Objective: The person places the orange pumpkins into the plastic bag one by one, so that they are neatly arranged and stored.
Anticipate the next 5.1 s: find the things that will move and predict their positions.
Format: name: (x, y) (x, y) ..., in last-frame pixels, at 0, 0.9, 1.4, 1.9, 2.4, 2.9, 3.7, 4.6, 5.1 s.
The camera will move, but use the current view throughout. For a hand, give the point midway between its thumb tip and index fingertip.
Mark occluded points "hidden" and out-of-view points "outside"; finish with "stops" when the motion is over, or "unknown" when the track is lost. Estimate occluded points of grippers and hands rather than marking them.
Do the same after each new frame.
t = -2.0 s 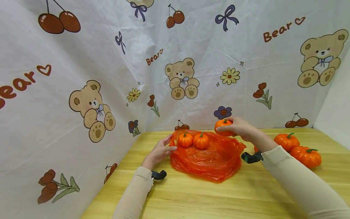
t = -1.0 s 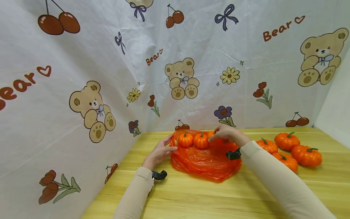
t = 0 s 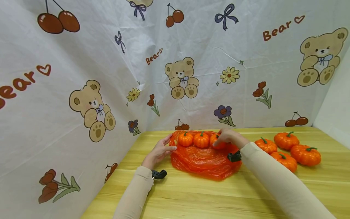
right hand: (219, 140) (221, 136) (223, 137) (232, 139) (249, 138) (273, 133) (296, 136) (303, 151) (306, 153)

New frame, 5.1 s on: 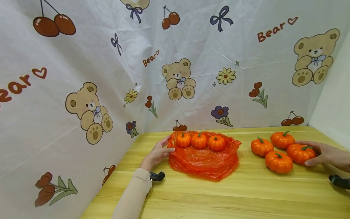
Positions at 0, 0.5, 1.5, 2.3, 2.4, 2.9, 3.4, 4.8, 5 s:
small orange pumpkin: (301, 154) (301, 153) (282, 137) (251, 129) (247, 128) (228, 128) (212, 128) (182, 145) (182, 146)
right hand: (301, 152) (303, 151) (285, 135) (254, 130) (250, 129) (230, 128) (213, 127) (185, 144) (185, 146)

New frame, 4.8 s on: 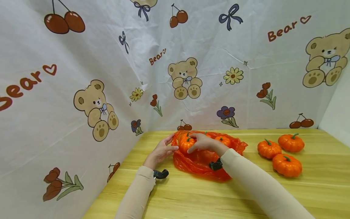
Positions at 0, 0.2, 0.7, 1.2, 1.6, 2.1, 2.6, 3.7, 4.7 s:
right hand: (190, 144) (190, 146) (191, 149) (192, 148) (196, 142) (201, 142) (209, 143) (241, 146) (277, 150)

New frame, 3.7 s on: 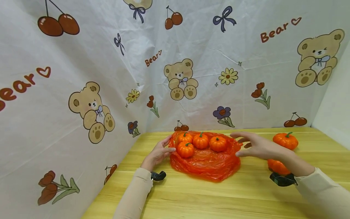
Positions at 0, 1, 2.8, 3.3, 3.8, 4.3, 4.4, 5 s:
small orange pumpkin: (279, 166) (279, 166) hidden (284, 164) (277, 155) (268, 144) (265, 143) (245, 137)
right hand: (236, 145) (271, 149) unknown

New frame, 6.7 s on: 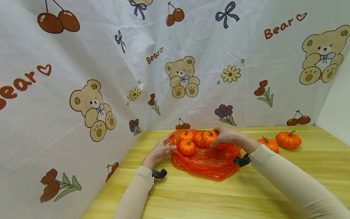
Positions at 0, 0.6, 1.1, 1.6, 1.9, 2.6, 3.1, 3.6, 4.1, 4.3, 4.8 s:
small orange pumpkin: (211, 139) (204, 142) (204, 147) (203, 149) stops
right hand: (212, 142) (208, 144) (207, 147) (207, 148) (208, 147) (216, 142) (227, 136) (243, 133) (257, 132) (260, 130) (266, 132)

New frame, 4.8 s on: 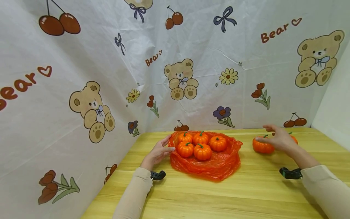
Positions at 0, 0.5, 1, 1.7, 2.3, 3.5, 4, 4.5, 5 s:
small orange pumpkin: (264, 145) (262, 145) (261, 142) (259, 140) (251, 132) (221, 143) (220, 148) (220, 151) (221, 152)

